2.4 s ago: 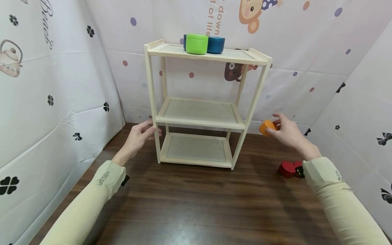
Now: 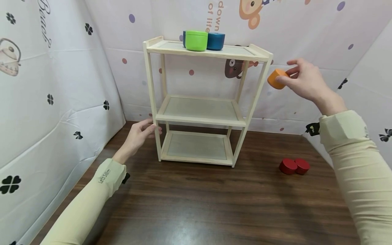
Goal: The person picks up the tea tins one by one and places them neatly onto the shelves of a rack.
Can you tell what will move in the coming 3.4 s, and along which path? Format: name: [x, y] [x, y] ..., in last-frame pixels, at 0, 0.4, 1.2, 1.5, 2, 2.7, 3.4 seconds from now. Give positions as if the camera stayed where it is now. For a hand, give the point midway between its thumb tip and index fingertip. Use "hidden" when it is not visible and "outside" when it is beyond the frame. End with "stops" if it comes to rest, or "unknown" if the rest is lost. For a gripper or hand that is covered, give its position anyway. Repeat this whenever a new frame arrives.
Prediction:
orange tea tin: [277, 79] [280, 69] [280, 53] [278, 46] [271, 39] [251, 36] [230, 39]
right hand: [287, 67] [289, 56] [291, 39] [290, 32] [281, 24] [258, 21] [235, 21]

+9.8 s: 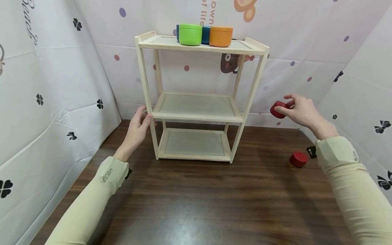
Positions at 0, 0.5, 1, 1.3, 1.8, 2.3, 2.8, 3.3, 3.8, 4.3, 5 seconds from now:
red tea tin: [279, 110] [279, 102] [278, 92] [280, 83] [280, 71] [280, 56] [280, 42] [268, 33] [256, 30] [246, 32] [242, 38]
right hand: [283, 102] [283, 93] [283, 82] [286, 72] [287, 60] [289, 43] [288, 29] [276, 19] [262, 16] [250, 19] [246, 20]

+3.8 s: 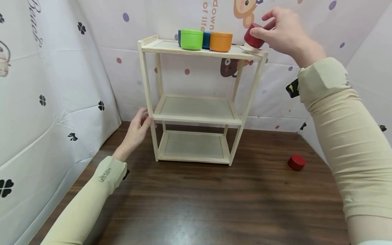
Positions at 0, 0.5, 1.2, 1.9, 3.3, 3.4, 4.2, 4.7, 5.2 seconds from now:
red tea tin: [255, 36] [246, 38] [241, 43] stops
right hand: [260, 22] [249, 26] [245, 27] [268, 27] [283, 68] [285, 71] [295, 91] [301, 107] [304, 123]

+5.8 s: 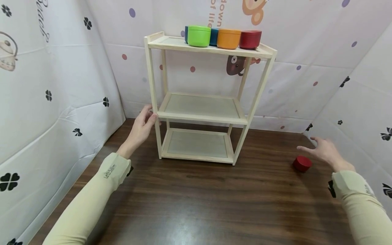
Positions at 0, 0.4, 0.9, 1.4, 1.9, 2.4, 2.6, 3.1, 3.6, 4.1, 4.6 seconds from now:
red tea tin: [302, 164] [302, 164] [301, 164] [300, 162] [300, 162] [300, 156] [299, 153] [298, 145] [298, 137] [297, 127] [294, 120]
right hand: [310, 143] [306, 151] [304, 156] [306, 161] [306, 159] [303, 153] [302, 149] [300, 141] [300, 132] [299, 122] [296, 113]

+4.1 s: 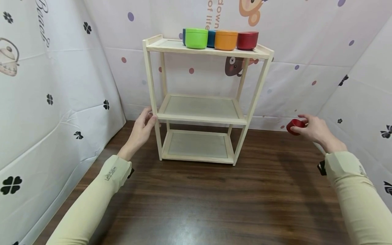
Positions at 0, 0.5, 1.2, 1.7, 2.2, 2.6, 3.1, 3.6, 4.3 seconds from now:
red tea tin: [295, 127] [292, 119] [285, 105] [284, 95] [284, 84] [285, 73] [285, 57] [279, 39] [259, 38]
right hand: [298, 121] [295, 112] [288, 97] [288, 86] [289, 74] [291, 63] [293, 45] [286, 25] [264, 23]

